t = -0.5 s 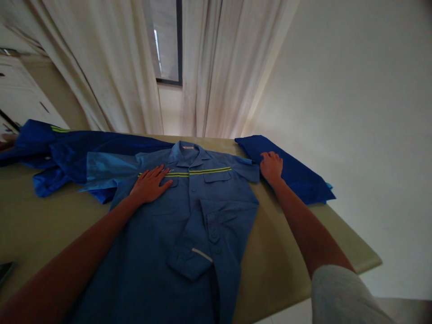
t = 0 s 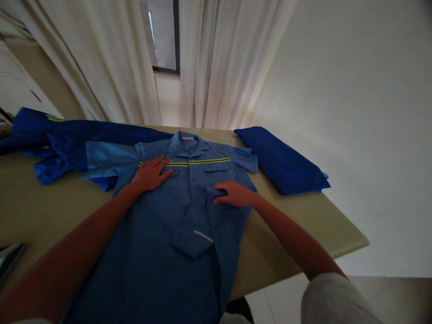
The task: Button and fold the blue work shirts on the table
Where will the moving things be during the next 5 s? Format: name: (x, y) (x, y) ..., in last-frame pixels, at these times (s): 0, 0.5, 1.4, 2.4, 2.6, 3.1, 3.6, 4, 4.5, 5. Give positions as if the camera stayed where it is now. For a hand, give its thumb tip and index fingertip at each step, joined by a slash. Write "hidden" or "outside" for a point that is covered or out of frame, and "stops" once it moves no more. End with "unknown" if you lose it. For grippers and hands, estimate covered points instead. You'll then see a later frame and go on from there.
light blue work shirt with yellow stripes: (184, 205) (189, 206) (189, 211) (186, 212) (187, 211) (188, 209) (191, 200) (192, 199) (192, 200) (193, 205)
left hand: (171, 171)/(168, 160) (173, 171)/(174, 163) (189, 173)/(193, 165) (222, 232)/(224, 227) (220, 272)/(238, 253) (224, 222)/(217, 225) (191, 178)/(190, 180) (192, 175)/(192, 177) (193, 173)/(195, 174) (204, 188)/(194, 193)
right hand: (212, 205)/(215, 196) (323, 223)/(311, 233) (232, 294)/(209, 279) (259, 265)/(264, 251) (276, 257)/(288, 264) (243, 218)/(244, 223) (193, 182)/(195, 181) (196, 182)/(197, 182) (197, 176)/(198, 176) (201, 208)/(202, 206)

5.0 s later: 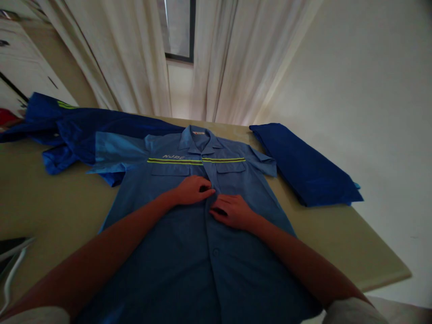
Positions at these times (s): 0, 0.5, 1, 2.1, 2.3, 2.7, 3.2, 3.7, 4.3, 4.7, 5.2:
light blue work shirt with yellow stripes: (203, 209) (202, 208) (201, 209) (203, 205) (203, 203) (203, 203) (204, 209) (205, 211) (205, 212) (203, 218) (203, 216)
left hand: (216, 190)/(204, 195) (219, 182)/(211, 188) (219, 181)/(211, 187) (210, 236)/(207, 242) (214, 235)/(208, 239) (214, 231)/(212, 237) (218, 226)/(215, 228) (222, 226)/(214, 227) (224, 217)/(219, 220) (221, 291)/(228, 256) outside/(224, 319)
right hand: (212, 212)/(212, 209) (213, 201)/(214, 202) (214, 201)/(214, 202) (220, 248)/(220, 247) (222, 246)/(220, 248) (222, 242)/(219, 242) (225, 233)/(226, 235) (225, 233)/(226, 235) (224, 225)/(226, 219) (247, 304)/(241, 264) (250, 317)/(243, 300)

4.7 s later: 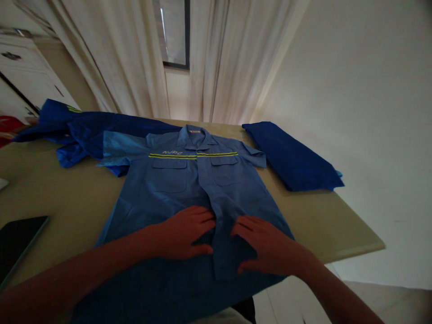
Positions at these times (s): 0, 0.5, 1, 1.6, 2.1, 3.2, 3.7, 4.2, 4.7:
left hand: (214, 254)/(221, 230) (214, 288)/(218, 277) (219, 255)/(224, 252) (215, 212)/(223, 191) (166, 150)/(169, 149) (197, 174)/(199, 165) (201, 170)/(203, 163) (202, 174)/(202, 173) (200, 175)/(207, 167)
right hand: (237, 266)/(232, 237) (240, 278)/(235, 267) (246, 306)/(235, 284) (209, 178)/(206, 171) (201, 166)/(201, 155) (205, 162)/(202, 155) (201, 165)/(208, 165) (210, 166)/(211, 171) (202, 171)/(207, 174)

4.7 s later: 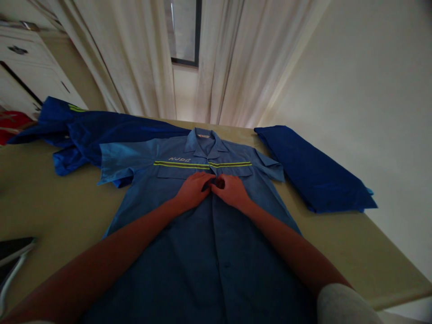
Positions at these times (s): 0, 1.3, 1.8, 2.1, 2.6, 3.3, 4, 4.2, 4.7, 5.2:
left hand: (208, 187)/(216, 178) (207, 187)/(211, 187) (209, 185)/(210, 186) stops

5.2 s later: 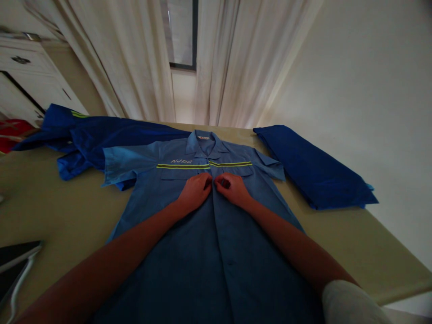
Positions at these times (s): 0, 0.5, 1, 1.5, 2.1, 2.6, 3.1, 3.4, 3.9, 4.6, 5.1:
left hand: (209, 184)/(211, 184) (213, 182)/(212, 182) (210, 182)/(211, 179) (209, 186)/(212, 185) (209, 184)/(212, 184) (212, 182)/(211, 179) (210, 183)/(213, 180) (211, 186)/(213, 184) (211, 185)/(212, 184) (212, 181)/(210, 179) (214, 222)/(212, 200)
right hand: (217, 185)/(215, 184) (217, 185)/(215, 185) (217, 186)/(215, 183) (217, 184)/(216, 184) (217, 185)/(215, 183) (216, 186)/(216, 185) (216, 185)/(214, 185) (216, 185)/(215, 185) (215, 183)/(215, 184) (213, 189)/(221, 194) (227, 211)/(225, 212)

